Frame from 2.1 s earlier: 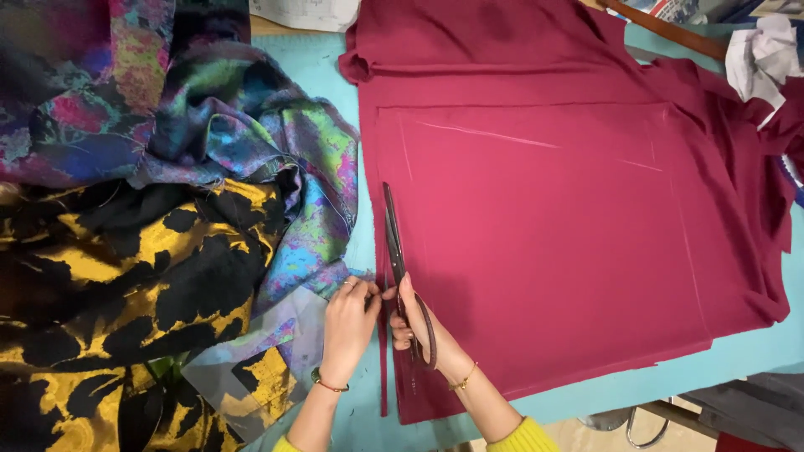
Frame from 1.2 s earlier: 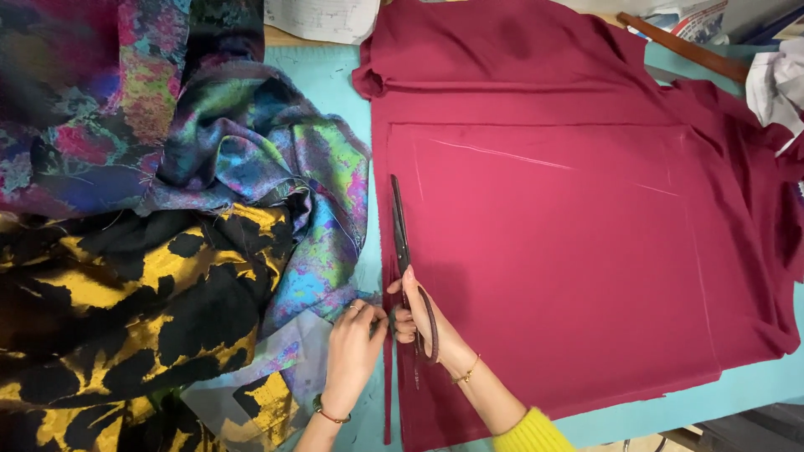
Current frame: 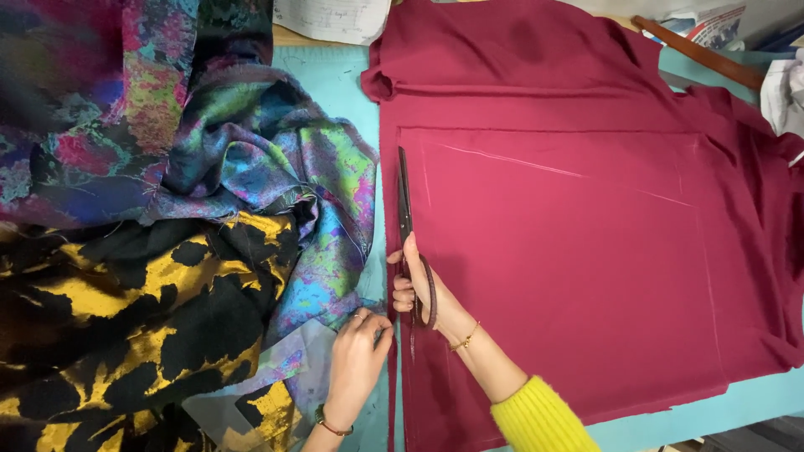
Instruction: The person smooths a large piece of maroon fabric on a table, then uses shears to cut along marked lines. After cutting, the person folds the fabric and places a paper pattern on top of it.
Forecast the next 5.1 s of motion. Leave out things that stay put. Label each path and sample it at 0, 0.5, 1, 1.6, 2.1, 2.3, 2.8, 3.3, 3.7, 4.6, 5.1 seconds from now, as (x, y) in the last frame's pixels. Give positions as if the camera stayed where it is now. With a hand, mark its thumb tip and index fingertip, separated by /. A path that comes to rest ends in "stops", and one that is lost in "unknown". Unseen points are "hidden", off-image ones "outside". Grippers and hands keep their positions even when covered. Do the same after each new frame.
large black tailor's shears: (407, 231) (404, 217) (404, 208) (416, 275) outside outside outside outside outside outside (775, 446)
left hand: (385, 328)/(387, 330) (386, 330)/(387, 332) (386, 330)/(386, 333) (383, 324)/(383, 328) (381, 309)/(375, 294) (374, 305)/(362, 287) (569, 393)/(567, 380) (669, 434)/(664, 416) (694, 419)/(698, 401) (714, 429)/(735, 399) (713, 426)/(731, 392)
right hand: (411, 233)/(391, 264) (410, 217)/(388, 248) (410, 207)/(386, 240) (428, 285)/(399, 306) outside outside outside outside outside outside/(746, 445) outside/(746, 437)

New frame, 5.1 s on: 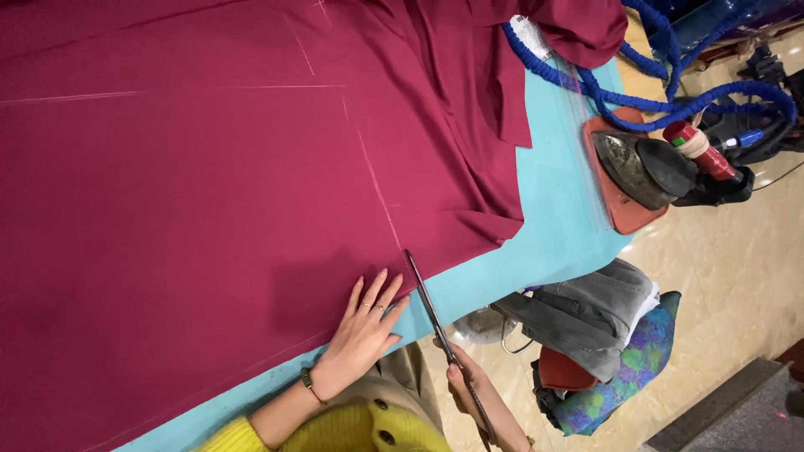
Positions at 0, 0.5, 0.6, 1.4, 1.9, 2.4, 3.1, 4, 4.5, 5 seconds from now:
large black tailor's shears: (445, 343) (433, 315) (432, 315) (419, 282) (404, 248) (393, 240) (381, 209) (369, 172) (370, 167) (370, 157)
left hand: (400, 338)/(406, 298) (397, 334)/(403, 294) (397, 334)/(402, 293) (392, 333)/(397, 289) (389, 336)/(391, 291) (382, 340)/(383, 293) (378, 339)/(377, 293) (374, 332)/(380, 306) (371, 325)/(374, 301) (373, 320)/(376, 296)
right hand: (447, 358)/(433, 339) (438, 333)/(426, 323) (435, 330)/(423, 332) (415, 294)/(411, 314) (401, 265)/(393, 280) (390, 253)/(397, 277) (378, 223)/(393, 249) (368, 180)/(365, 207) (368, 175)/(368, 202) (365, 165)/(368, 193)

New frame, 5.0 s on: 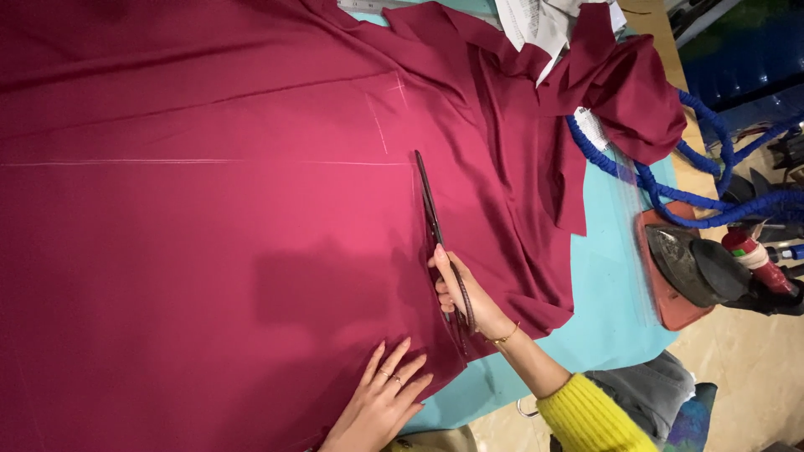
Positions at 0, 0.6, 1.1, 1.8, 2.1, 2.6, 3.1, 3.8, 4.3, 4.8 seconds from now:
large black tailor's shears: (438, 237) (443, 240) (476, 252) (498, 169) (482, 153) (476, 152) (458, 151) (424, 151) (404, 151) (378, 150)
left hand: (425, 403)/(430, 377) (427, 403)/(432, 376) (443, 343)/(434, 300) (457, 226)/(426, 187) (458, 226)/(426, 186) (458, 226)/(426, 187) (459, 224)/(424, 185) (457, 222)/(423, 186) (321, 203)/(270, 181) (307, 197)/(255, 177)
right hand: (435, 247)/(431, 270) (440, 247)/(438, 270) (490, 252)/(458, 264) (527, 175)/(491, 176) (517, 159)/(476, 159) (502, 156)/(471, 152) (480, 161)/(455, 164) (443, 161)/(425, 166) (427, 158)/(416, 175) (394, 158)/(398, 173)

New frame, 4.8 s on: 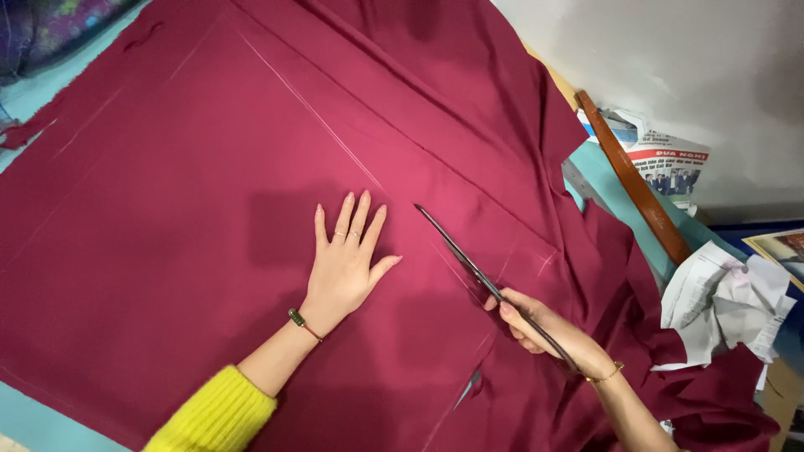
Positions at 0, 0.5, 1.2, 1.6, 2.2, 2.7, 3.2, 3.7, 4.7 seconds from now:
large black tailor's shears: (489, 285) (465, 256) (436, 225) (411, 193) (383, 159) (365, 140) (354, 129) (320, 96) (281, 50)
left hand: (399, 257)/(382, 208) (400, 258)/(381, 207) (401, 257)/(379, 203) (401, 255)/(378, 200) (399, 253)/(375, 197) (399, 254)/(375, 196) (397, 253)/(372, 197) (396, 251)/(370, 196) (394, 250)/(367, 192)
right hand: (497, 306)/(484, 315) (472, 272)/(463, 283) (443, 237)/(439, 247) (417, 204)/(414, 226) (388, 173)/(386, 198) (368, 154)/(371, 180) (356, 142)/(364, 171) (324, 108)/(337, 143) (287, 63)/(308, 101)

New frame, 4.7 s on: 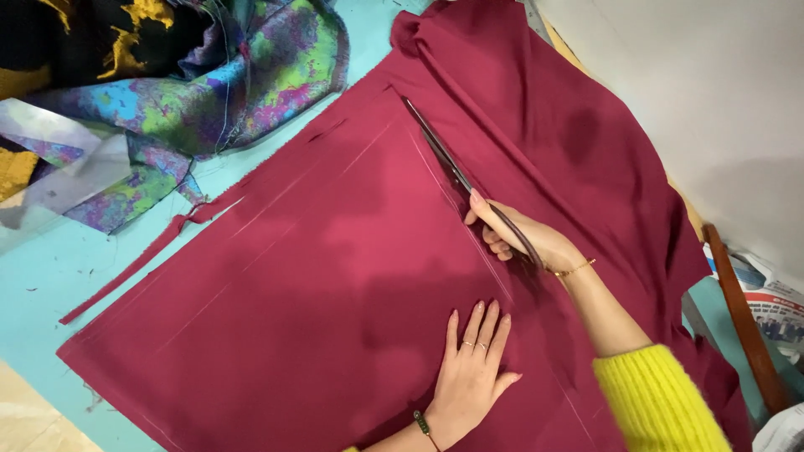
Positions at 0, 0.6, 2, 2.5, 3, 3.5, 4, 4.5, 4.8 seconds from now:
large black tailor's shears: (462, 180) (450, 160) (440, 151) outside outside outside outside stops
maroon fabric panel with chalk lines: (352, 333) (352, 333) (352, 333) (352, 333) (352, 333) (352, 333) (352, 333) (402, 329) (414, 304)
left hand: (519, 373)/(507, 316) (520, 375)/(508, 316) (519, 378)/(508, 319) (509, 370)/(505, 317) (516, 385)/(525, 356) outside outside/(199, 444) (236, 330)/(235, 327) (329, 326)/(344, 292)
right hand: (469, 196)/(473, 226) (454, 177)/(467, 206) (446, 176)/(448, 196) outside outside outside outside outside outside

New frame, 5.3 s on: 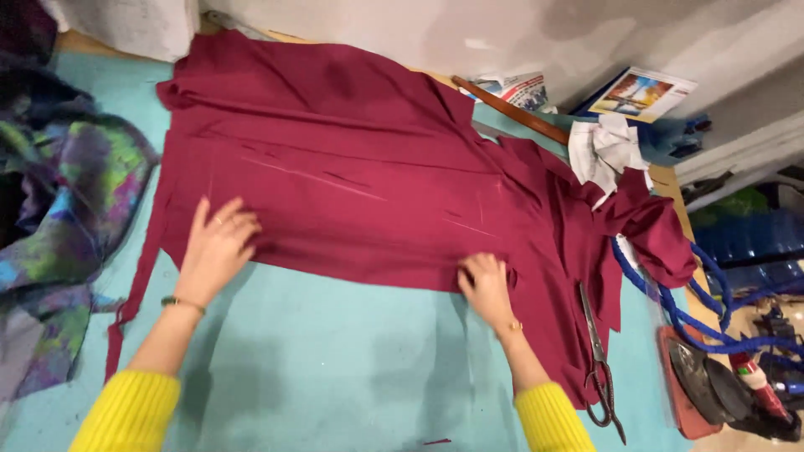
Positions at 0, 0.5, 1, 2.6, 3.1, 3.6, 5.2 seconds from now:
large black tailor's shears: (598, 354) (598, 354) (598, 354) (598, 354) (598, 354) (618, 365) (643, 379)
large maroon fabric: (496, 157) (496, 157) (496, 157) (489, 173) (491, 178) (491, 178) (362, 202)
maroon fabric panel with chalk lines: (345, 232) (334, 222) (427, 257) hidden hidden hidden hidden
left hand: (252, 248)/(256, 225) (311, 258)/(330, 234) (422, 263)/(430, 233) (424, 186)/(418, 156) (333, 243)/(333, 245) (408, 264)/(408, 257) (83, 366)/(77, 347)
right hand: (459, 274)/(458, 266) (416, 280)/(416, 249) (461, 316)/(476, 268) unknown

